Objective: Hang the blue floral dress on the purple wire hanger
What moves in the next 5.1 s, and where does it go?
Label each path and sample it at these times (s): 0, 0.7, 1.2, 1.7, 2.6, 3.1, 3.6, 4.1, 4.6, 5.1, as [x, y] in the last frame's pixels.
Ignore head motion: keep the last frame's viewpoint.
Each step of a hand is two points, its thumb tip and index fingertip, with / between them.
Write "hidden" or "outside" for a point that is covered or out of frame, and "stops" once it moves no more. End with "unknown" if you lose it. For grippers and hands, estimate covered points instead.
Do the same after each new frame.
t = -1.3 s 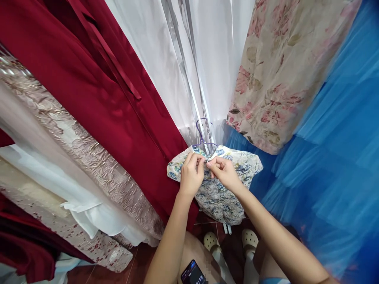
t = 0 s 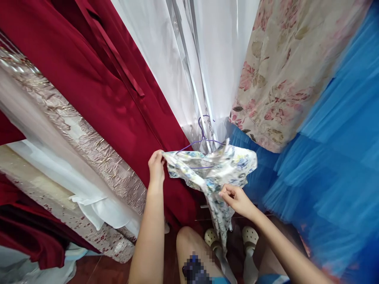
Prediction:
blue floral dress: [214, 180] [225, 179] [223, 180] [224, 192] [228, 232] [256, 227] [230, 203] [223, 190] [218, 176] [217, 180]
left hand: [162, 152]/[163, 153] [180, 172]/[180, 165] [184, 179]/[184, 172] unknown
right hand: [220, 193]/[227, 200] [229, 206]/[236, 217] [237, 228]/[241, 239] [241, 233]/[245, 245] [221, 222]/[217, 215] [253, 203]/[261, 212] [229, 144]/[234, 149] [223, 145]/[223, 151] [221, 146]/[219, 149] [236, 144]/[232, 147]

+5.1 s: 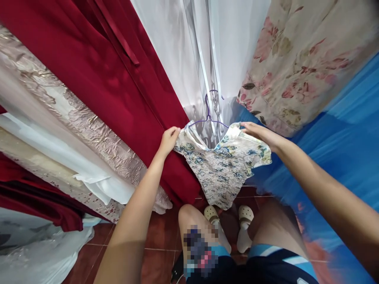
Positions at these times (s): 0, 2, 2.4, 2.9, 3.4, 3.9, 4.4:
blue floral dress: [220, 164] hidden hidden [219, 185] [222, 178] [219, 173] [220, 176]
purple wire hanger: [209, 125] hidden hidden [231, 119] [225, 119] stops

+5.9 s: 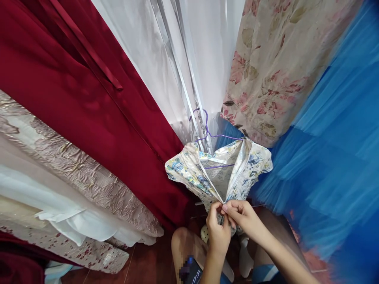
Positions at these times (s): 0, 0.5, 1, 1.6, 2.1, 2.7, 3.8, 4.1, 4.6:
blue floral dress: [219, 180] [218, 178] [217, 180] [219, 179] [220, 183] [220, 176] [242, 181] [248, 191] [247, 236]
left hand: [225, 211]/[226, 208] [229, 212]/[229, 208] [229, 213]/[230, 213] [230, 212]/[232, 211] [206, 176]/[204, 168] [195, 143]/[196, 146] [214, 181]/[217, 185] [241, 192]/[242, 195] [231, 230]/[236, 223]
right hand: [224, 205]/[227, 219] [220, 192]/[223, 205] [214, 173]/[213, 184] [212, 151]/[210, 160] [218, 157]/[216, 168] [215, 170]/[216, 181] [254, 193]/[251, 199] [254, 201]/[251, 202] [260, 222]/[247, 213]

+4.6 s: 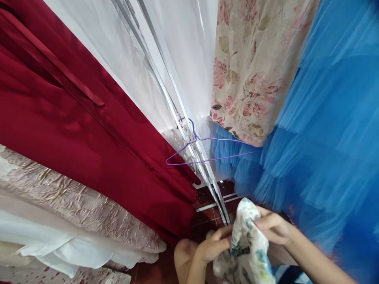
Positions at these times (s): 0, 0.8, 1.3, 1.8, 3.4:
blue floral dress: [248, 245] [254, 228] [207, 196] [212, 191] [211, 196]
left hand: [231, 239]/[237, 229] [200, 242]/[210, 239] [158, 174]/[166, 171] [180, 163]/[184, 157] [168, 172]/[168, 167]
right hand: [258, 229]/[244, 220] [263, 197]/[260, 199] [224, 180]/[222, 181] [227, 179]/[222, 179] [256, 151]/[235, 157]

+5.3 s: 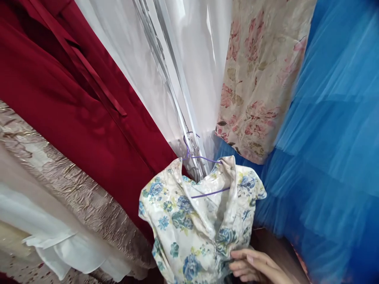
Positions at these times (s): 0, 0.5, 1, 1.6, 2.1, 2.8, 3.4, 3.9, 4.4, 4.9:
blue floral dress: hidden [193, 224] [191, 219] [202, 203] [203, 212] [201, 214] [207, 190] [217, 217] [220, 261] [253, 250]

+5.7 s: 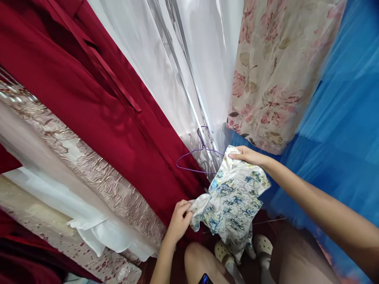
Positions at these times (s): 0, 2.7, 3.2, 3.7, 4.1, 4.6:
blue floral dress: [232, 199] hidden hidden [223, 202] [220, 198] [228, 185]
purple wire hanger: [204, 159] hidden hidden [218, 153] stops

